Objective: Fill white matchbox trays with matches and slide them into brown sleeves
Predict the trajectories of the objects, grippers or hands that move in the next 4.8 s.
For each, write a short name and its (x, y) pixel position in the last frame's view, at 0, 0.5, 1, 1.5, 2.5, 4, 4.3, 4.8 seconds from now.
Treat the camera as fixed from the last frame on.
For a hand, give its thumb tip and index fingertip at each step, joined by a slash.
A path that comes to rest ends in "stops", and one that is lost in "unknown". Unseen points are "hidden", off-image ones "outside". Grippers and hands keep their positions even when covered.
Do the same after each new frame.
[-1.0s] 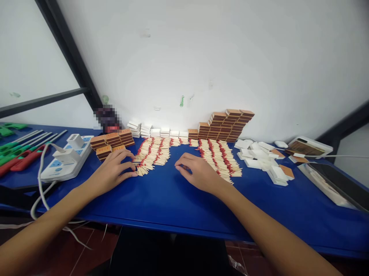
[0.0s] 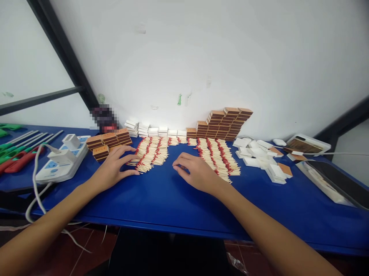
white matchbox tray: hidden hidden hidden hidden (152, 122) (173, 168) stops
left hand: (139, 172)/(140, 159) (137, 162)/(139, 152) (141, 158)/(141, 157) (133, 159)/(133, 155) (152, 126)/(152, 127) (170, 173)/(168, 167) stops
right hand: (177, 166)/(174, 170) (178, 166)/(174, 170) (177, 166)/(174, 170) (177, 166)/(174, 170) (181, 161)/(178, 163) (191, 144)/(192, 147) (189, 144)/(191, 147) (188, 145)/(189, 147)

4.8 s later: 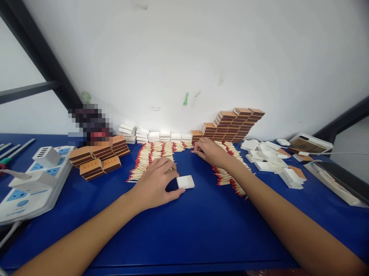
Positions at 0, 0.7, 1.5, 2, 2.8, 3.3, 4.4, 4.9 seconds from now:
red-tipped match: hidden hidden (205, 153) (195, 150) hidden hidden hidden hidden
right hand: (196, 150)/(197, 153) (194, 163)/(195, 167) (202, 154)/(203, 157) (197, 150)/(199, 153) (198, 148)/(199, 151) (198, 148)/(199, 152) (201, 157)/(201, 161) (191, 153)/(191, 154)

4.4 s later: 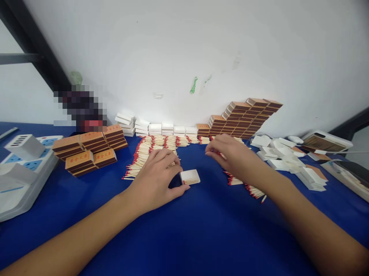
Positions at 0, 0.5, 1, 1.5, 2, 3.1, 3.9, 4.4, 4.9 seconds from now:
white matchbox tray: (190, 177) (195, 186) (193, 184) (192, 181) (189, 178) stops
red-tipped match: hidden hidden hidden (183, 147) (197, 164) (196, 164) (193, 162) (193, 162) (188, 177)
left hand: (189, 184)/(184, 175) (193, 193)/(188, 182) (192, 192)/(186, 181) (191, 190)/(184, 179) (189, 184)/(183, 175) stops
right hand: (209, 153)/(209, 157) (196, 148)/(196, 149) (184, 146)/(185, 148) (188, 147)/(189, 151) (200, 165)/(204, 164) (202, 162)/(206, 165) (197, 161)/(203, 164) (197, 160)/(200, 164) (190, 174)/(194, 177)

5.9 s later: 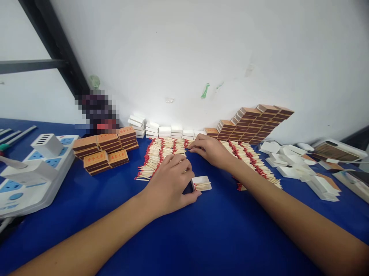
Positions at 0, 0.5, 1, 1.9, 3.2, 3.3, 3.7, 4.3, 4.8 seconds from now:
red-tipped match: (190, 150) (191, 148) (196, 150) (207, 162) (201, 170) (199, 175) hidden hidden hidden
right hand: (191, 148)/(188, 150) (193, 148)/(191, 149) (195, 151)/(197, 152) (211, 160)/(216, 164) (207, 168)/(210, 172) (205, 173)/(209, 177) (207, 178)/(207, 181) (206, 165)/(209, 168) (207, 156)/(210, 160)

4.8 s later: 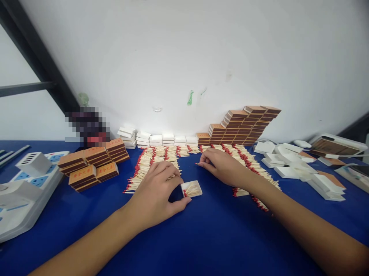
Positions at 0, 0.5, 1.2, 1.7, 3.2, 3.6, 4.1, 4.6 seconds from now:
red-tipped match: hidden hidden (193, 153) (182, 157) (190, 189) (190, 189) hidden hidden
right hand: (200, 162)/(203, 166) (202, 166)/(198, 168) (197, 153)/(196, 155) (185, 156)/(185, 159) (195, 185)/(194, 190) (194, 187)/(193, 191) (192, 190)/(197, 194) (187, 159)/(185, 160)

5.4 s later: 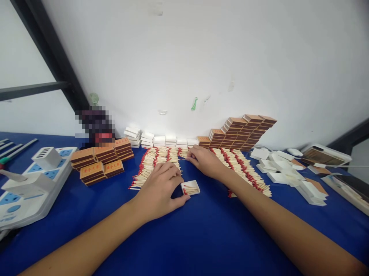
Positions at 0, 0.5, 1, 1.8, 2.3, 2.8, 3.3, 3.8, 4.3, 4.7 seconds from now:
white matchbox tray: (190, 188) (190, 189) (189, 187) (191, 188) (195, 193) (196, 198) (195, 194) stops
red-tipped match: (184, 158) (185, 160) (184, 162) (201, 169) (196, 172) (197, 193) hidden hidden hidden hidden
red-tipped match: hidden hidden hidden (195, 174) (190, 176) (190, 176) (190, 176) (190, 176) (187, 181) (189, 172)
left hand: (189, 195)/(184, 187) (188, 194)/(184, 185) (188, 192)/(183, 185) (189, 195)/(186, 186) (192, 197)/(193, 181) (191, 201)/(195, 182) (197, 200)/(193, 187) (193, 199)/(189, 189) (193, 199)/(191, 188) (192, 198)/(190, 185)
right hand: (188, 157)/(189, 160) (190, 159)/(192, 162) (190, 161)/(192, 164) (206, 167)/(212, 173) (204, 169)/(207, 175) (200, 191)/(208, 197) (198, 191)/(206, 197) (202, 165)/(204, 169) (189, 181)/(191, 183) (194, 170)/(195, 173)

